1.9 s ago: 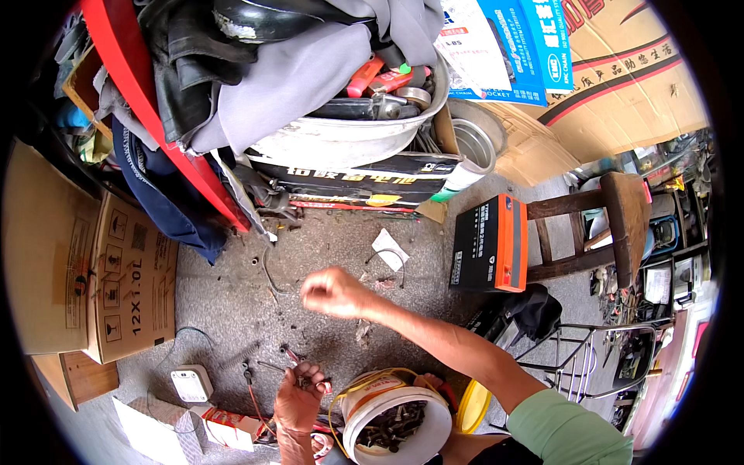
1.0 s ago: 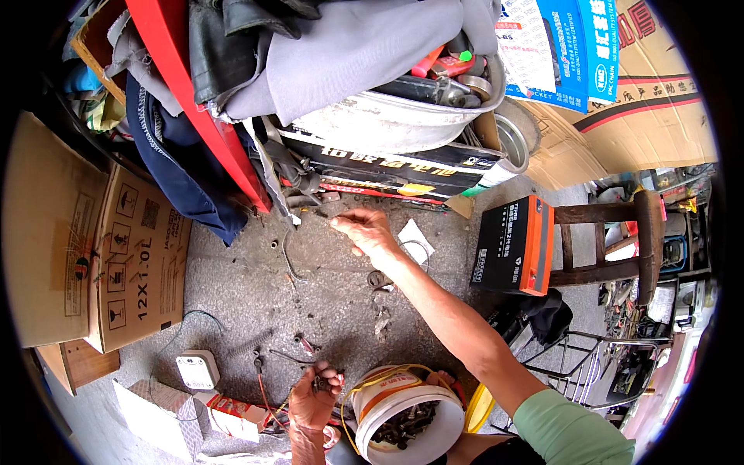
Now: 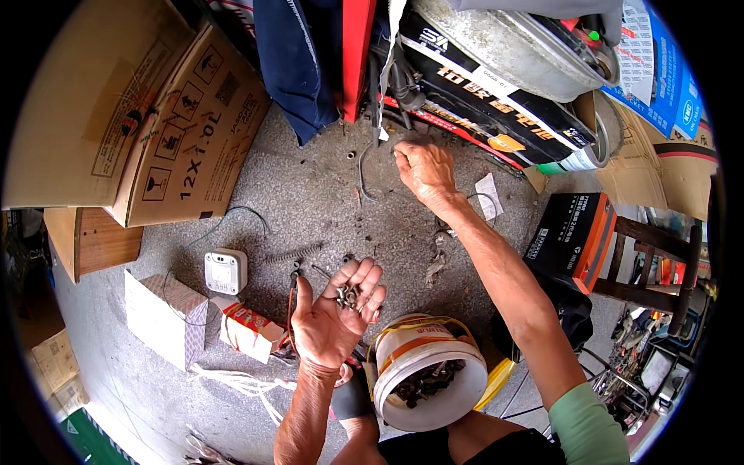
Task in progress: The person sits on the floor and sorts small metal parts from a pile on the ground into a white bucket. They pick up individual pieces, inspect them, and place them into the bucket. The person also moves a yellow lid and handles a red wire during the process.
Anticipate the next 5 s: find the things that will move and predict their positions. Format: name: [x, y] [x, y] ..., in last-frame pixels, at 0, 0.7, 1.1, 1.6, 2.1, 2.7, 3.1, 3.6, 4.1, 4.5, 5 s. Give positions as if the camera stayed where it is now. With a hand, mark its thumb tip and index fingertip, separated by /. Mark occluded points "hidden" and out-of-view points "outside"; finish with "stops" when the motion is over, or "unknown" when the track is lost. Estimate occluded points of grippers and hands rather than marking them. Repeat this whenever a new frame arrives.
handful of small nuts and bolts: [346, 296] [357, 290] [364, 303] [351, 321] [349, 317] [354, 315] [354, 314] [358, 314] [363, 309] [350, 309] [336, 317]
left hand: [297, 279]/[355, 262] [296, 278]/[367, 258] [310, 288]/[373, 275] [320, 293]/[353, 301] [325, 292]/[350, 299] [332, 292]/[357, 298] [333, 291]/[356, 295] [337, 291]/[362, 295] [341, 288]/[369, 291] [333, 287]/[355, 294] [330, 293]/[349, 293]
right hand: [398, 155]/[398, 151] [368, 316]/[364, 309] [377, 327]/[383, 322] [464, 223]/[447, 222] [496, 195]/[494, 187] [512, 193]/[513, 178] [503, 171]/[503, 173] [479, 179]/[484, 180] [423, 238]/[427, 235] [363, 212]/[364, 191] [374, 144]/[381, 113]

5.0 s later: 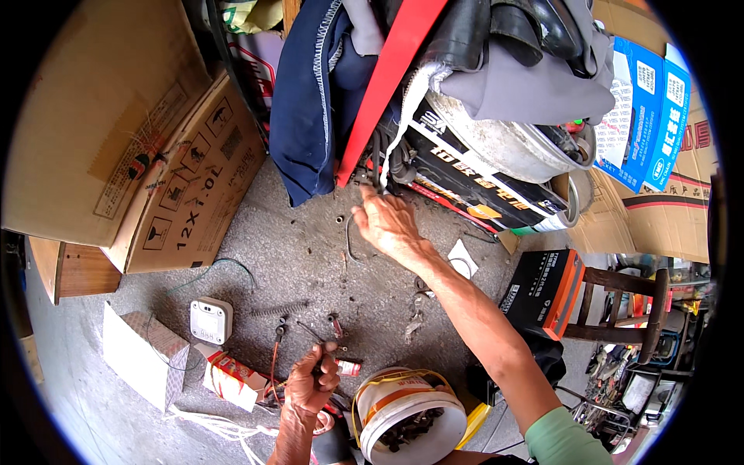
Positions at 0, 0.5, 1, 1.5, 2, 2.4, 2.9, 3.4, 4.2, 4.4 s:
handful of small nuts and bolts: [317, 370] [331, 379] [324, 380] [332, 382] [327, 386] [327, 386] [339, 385] stops
navy blue garment with white stitching: [308, 105] [256, 122] [406, 127] [227, 25] outside [307, 104] stops
left hand: [311, 347]/[330, 348] [329, 357]/[335, 361] [322, 361]/[337, 356] [329, 362]/[345, 358] [324, 367]/[339, 363] [325, 366]/[340, 362] [337, 368]/[352, 366] stops
right hand: [360, 209]/[368, 179] [167, 249]/[190, 254] [517, 190]/[521, 210] unknown

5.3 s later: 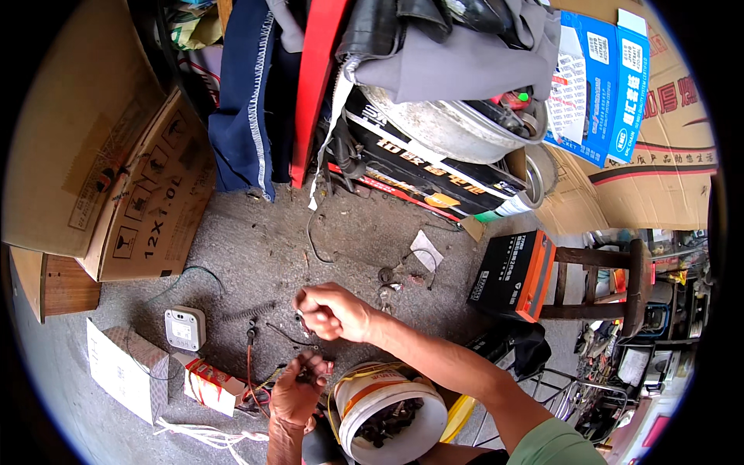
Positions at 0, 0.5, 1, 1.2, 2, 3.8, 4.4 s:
handful of small nuts and bolts: [307, 375] [304, 362] [322, 361] [328, 365] [295, 400] [284, 370] hidden
navy blue garment with white stitching: [246, 116] [246, 116] [246, 116] [246, 116] [246, 116] [246, 116] [232, 77]
small metal nut: [298, 315] [404, 340] hidden hidden hidden hidden hidden
left hand: [292, 362]/[308, 356] [276, 348]/[314, 332] [291, 355]/[323, 344] [300, 358]/[323, 349] [277, 375]/[295, 385] [285, 343]/[306, 347] [181, 105]/[181, 111]
right hand: [305, 304]/[303, 313] [397, 317]/[385, 324] [306, 415]/[300, 398] [319, 432]/[313, 416] [325, 184]/[333, 182] [368, 168]/[377, 182] [363, 168]/[380, 161]

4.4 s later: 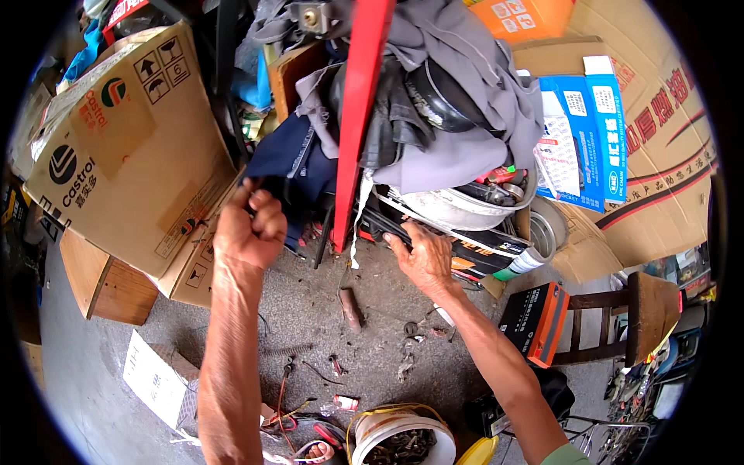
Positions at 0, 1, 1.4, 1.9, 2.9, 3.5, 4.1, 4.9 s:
handful of small nuts and bolts: hidden hidden hidden hidden hidden [159, 203] [169, 209] [199, 246]
navy blue garment with white stitching: [291, 169] [251, 147] [218, 145] [238, 146] [239, 146] [234, 163] [243, 159] [257, 174]
bundle of black rods: [381, 226] [379, 225] [387, 227] [403, 227] [383, 224] [379, 236] stops
left hand: [248, 179]/[249, 184] [206, 123]/[205, 142] [152, 106]/[159, 125] [153, 135]/[157, 153] [150, 139]/[153, 158] [161, 157]/[165, 174] [168, 160]/[169, 181] [196, 198]/[198, 218]
right hand: [391, 236]/[405, 231] [389, 233]/[396, 219] [404, 234]/[406, 228] [434, 235]/[431, 231] [396, 219]/[400, 229] [393, 230]/[389, 236] [390, 233]/[391, 220] [396, 215]/[392, 217]

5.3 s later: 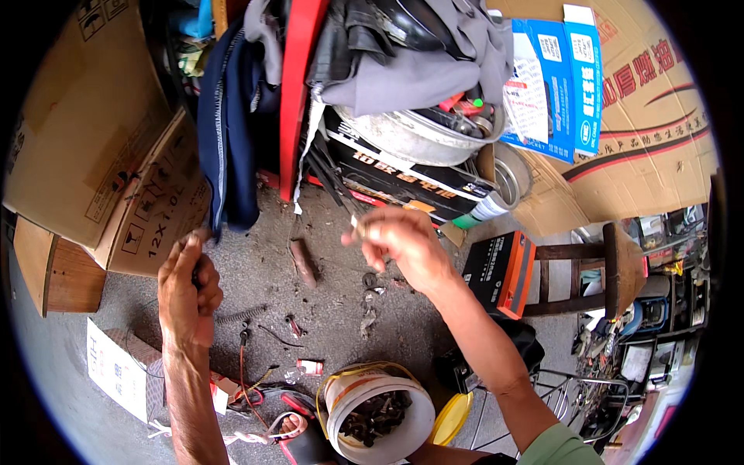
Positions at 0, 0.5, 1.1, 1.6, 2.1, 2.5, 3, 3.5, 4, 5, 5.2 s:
handful of small nuts and bolts: [196, 279] [255, 379] [279, 393] [280, 393] [286, 395] [289, 389] [290, 387] [289, 389] [293, 379] stops
white paper slip: [411, 258] [411, 258] [411, 258] [411, 258] [411, 258] [411, 258] [394, 275] [403, 289] [403, 289] [403, 301] [405, 305]
short curved black wire: [412, 259] [412, 259] [412, 259] [412, 259] [412, 259] [412, 259] [405, 275] [398, 289] [407, 292] [410, 301] [411, 302]
small coil of green wire: hidden hidden hidden hidden [432, 234] [406, 251] [401, 268] hidden hidden [408, 289] [404, 289]
left hand: [195, 239]/[204, 242] [244, 352]/[255, 364] [268, 363]/[277, 382] [268, 366]/[277, 383] [273, 366]/[282, 383] [277, 366]/[291, 377] [280, 369]/[291, 370] [279, 370]/[289, 372] [284, 358]/[297, 360] stops
right hand: [376, 231]/[362, 237] [402, 435]/[397, 420] [438, 253]/[439, 234] [455, 245]/[457, 216] [438, 252]/[432, 238] [427, 253]/[422, 249] [403, 266]/[403, 263] [410, 280]/[414, 276] [409, 298]/[410, 297] [411, 288]/[411, 287] [413, 288]/[409, 286]

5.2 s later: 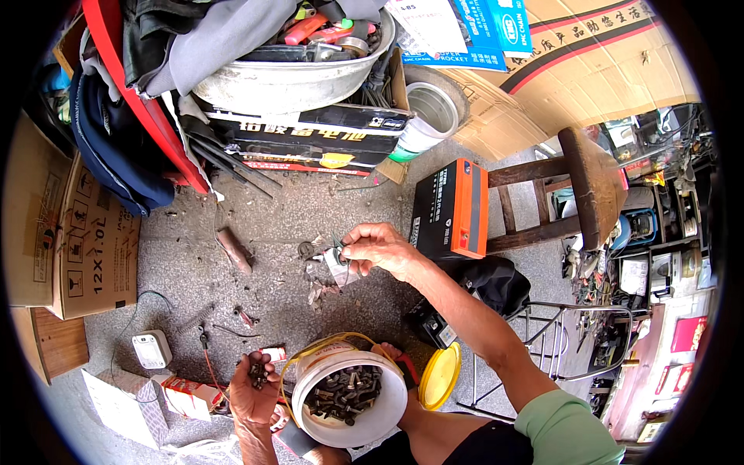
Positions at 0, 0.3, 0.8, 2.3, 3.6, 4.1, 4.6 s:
short curved black wire: [345, 265] [330, 267] [302, 285] [233, 332] [238, 372] [233, 359] [356, 270]
small coil of green wire: [338, 252] [326, 253] [308, 271] [291, 275] hidden [290, 358] hidden
left hand: [241, 357]/[254, 356] [240, 357]/[254, 357] [239, 355]/[254, 352] [250, 357]/[254, 342] [249, 369]/[251, 350] [254, 371]/[259, 358] [239, 361]/[251, 351]
right hand: [346, 249]/[344, 248] [337, 253]/[331, 247] [321, 276]/[312, 275] [304, 276]/[294, 268] [284, 327]/[285, 328] [280, 340]/[282, 355] [365, 275]/[368, 275]

